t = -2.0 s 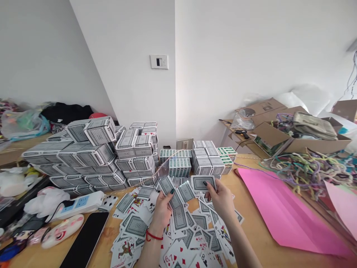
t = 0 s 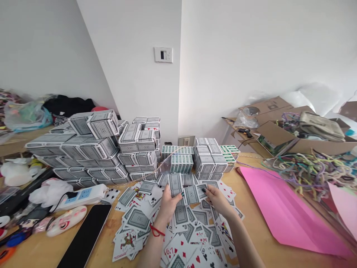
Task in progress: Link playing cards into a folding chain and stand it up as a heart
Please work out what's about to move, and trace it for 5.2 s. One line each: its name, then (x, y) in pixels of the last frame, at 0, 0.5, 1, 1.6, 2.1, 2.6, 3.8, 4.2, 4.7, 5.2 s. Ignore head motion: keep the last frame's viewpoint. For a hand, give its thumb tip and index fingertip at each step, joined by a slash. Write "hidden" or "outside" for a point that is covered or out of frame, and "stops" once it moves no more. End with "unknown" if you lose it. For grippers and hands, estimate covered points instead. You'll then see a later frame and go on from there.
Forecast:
gray-backed playing card: (199, 192) (196, 191) (197, 190) (195, 190) (194, 192) (194, 192) (193, 195) (192, 195) (192, 194) (191, 191)
right hand: (203, 188)/(206, 195) (202, 188)/(206, 195) (202, 187)/(204, 193) (198, 189)/(202, 196) (197, 189)/(200, 197) (197, 189)/(198, 196) (199, 192)/(199, 202) (197, 191)/(198, 202) (196, 191)/(197, 201) (197, 191)/(196, 195)

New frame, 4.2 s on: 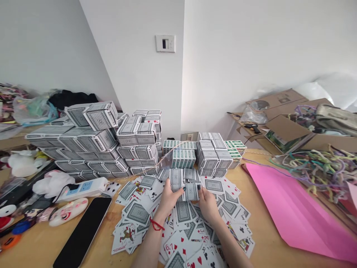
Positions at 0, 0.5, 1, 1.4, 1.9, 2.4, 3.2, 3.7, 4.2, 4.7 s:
chain of linked playing cards: (184, 185) (184, 184) (182, 182) (182, 180) (184, 183) (182, 183) (182, 183) (184, 188) (174, 182) (183, 191)
gray-backed playing card: (214, 185) (214, 185) (214, 185) (214, 185) (214, 185) (214, 185) (214, 185) (214, 185) (213, 184) (208, 193)
left hand: (182, 188)/(175, 176) (184, 187)/(177, 176) (183, 185)/(173, 174) (183, 185)/(174, 174) (185, 189)/(176, 176) (183, 188)/(173, 175) (185, 188)/(176, 178) (179, 182)/(178, 176) (170, 182)/(169, 177) (177, 182)/(177, 182)
right hand: (199, 187)/(199, 198) (198, 187)/(199, 197) (199, 187)/(198, 192) (202, 187)/(200, 184) (197, 188)/(197, 182) (197, 189)/(195, 185) (199, 188)/(195, 184) (204, 184)/(201, 183) (207, 188)/(211, 180) (212, 190)/(212, 189)

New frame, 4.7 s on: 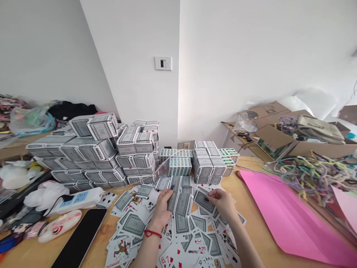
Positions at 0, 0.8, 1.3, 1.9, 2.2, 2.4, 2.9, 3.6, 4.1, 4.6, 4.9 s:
gray-backed playing card: (204, 201) (207, 191) (204, 194) (200, 194) (200, 195) (199, 194) (200, 195) (200, 196) (200, 195) (200, 197) (199, 195)
left hand: (174, 190)/(174, 191) (179, 193)/(177, 184) (179, 192)/(178, 182) (178, 191)/(177, 181) (177, 191)/(176, 181) (176, 191)/(176, 181) (178, 190)/(177, 181) (178, 191)/(177, 181) (178, 191)/(178, 182) (177, 190)/(176, 185) (178, 191)/(177, 186)
right hand: (209, 198)/(209, 197) (212, 187)/(210, 191) (211, 189)/(210, 196) (206, 189)/(210, 200) stops

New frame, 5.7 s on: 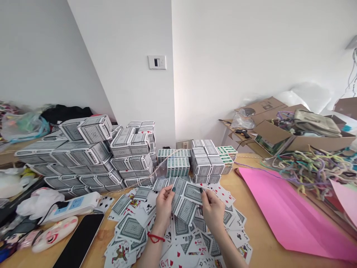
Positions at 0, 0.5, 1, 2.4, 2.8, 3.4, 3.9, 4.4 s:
chain of linked playing cards: (183, 201) (183, 200) (184, 202) (188, 208) (188, 208) (188, 208) (188, 214) (189, 208)
gray-backed playing card: (194, 193) (192, 193) (192, 195) (193, 198) (193, 199) (192, 198) (192, 203) (191, 198)
left hand: (174, 190)/(174, 186) (172, 191)/(171, 187) (173, 191)/(173, 187) (180, 196)/(180, 192) (180, 197)/(181, 193) (180, 196)/(179, 194) (182, 196)/(185, 197) (180, 194)/(181, 200)
right hand: (203, 192)/(204, 203) (201, 194)/(204, 206) (200, 193)/(203, 205) (197, 196)/(203, 210) (197, 196)/(202, 211) (195, 195)/(201, 209) (195, 198)/(202, 211) (195, 193)/(195, 200)

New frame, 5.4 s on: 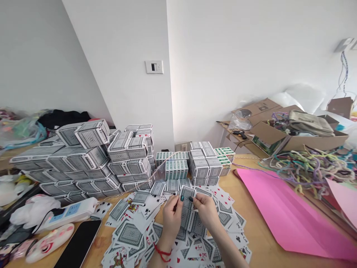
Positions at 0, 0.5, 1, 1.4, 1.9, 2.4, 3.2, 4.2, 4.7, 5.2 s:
chain of linked playing cards: (189, 211) (178, 199) (176, 194) (170, 192) (169, 194) (171, 194) (177, 199) (180, 199) stops
gray-backed face card: hidden hidden hidden (199, 198) (199, 203) (202, 202) (205, 185) (210, 186) (202, 189) (202, 192)
left hand: (182, 200)/(183, 208) (165, 191)/(168, 189) (170, 195)/(171, 185) (170, 194)/(171, 183) (172, 194)/(174, 193) (174, 196)/(174, 196) (180, 205)/(176, 191) (179, 203)/(177, 200) (184, 203)/(184, 200) (183, 202)/(184, 199)
right hand: (191, 197)/(198, 208) (195, 192)/(189, 202) (195, 202)/(189, 191) (188, 212)/(180, 195) (200, 208)/(200, 192) (203, 197)/(205, 202) (206, 189)/(206, 182) (205, 191)/(203, 185) (199, 192)/(197, 191) (201, 195)/(199, 195)

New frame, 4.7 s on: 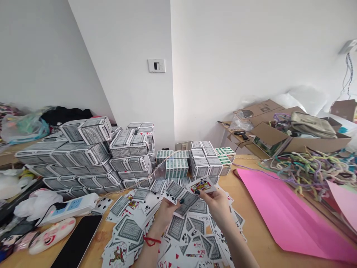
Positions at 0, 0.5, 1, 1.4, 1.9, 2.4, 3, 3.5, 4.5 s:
chain of linked playing cards: (180, 197) (181, 199) (181, 198) (183, 199) (182, 198) (182, 186) (177, 192) (179, 195) (180, 194)
gray-backed face card: (202, 187) (201, 190) (201, 192) (204, 192) (200, 192) (203, 184) (193, 198) stops
left hand: (183, 201)/(183, 197) (183, 200)/(184, 197) (185, 202)/(184, 198) (186, 204)/(184, 194) (185, 203)/(184, 197) (166, 191)/(174, 185) (174, 196)/(169, 190) (177, 197)/(172, 190) (178, 197)/(173, 190)
right hand: (199, 190)/(197, 189) (201, 193)/(198, 192) (201, 196)/(197, 196) (200, 197)/(197, 196) (198, 197)/(196, 199) (204, 186)/(204, 186) (193, 197)/(195, 197) (191, 198)/(193, 199) (191, 197)/(192, 200)

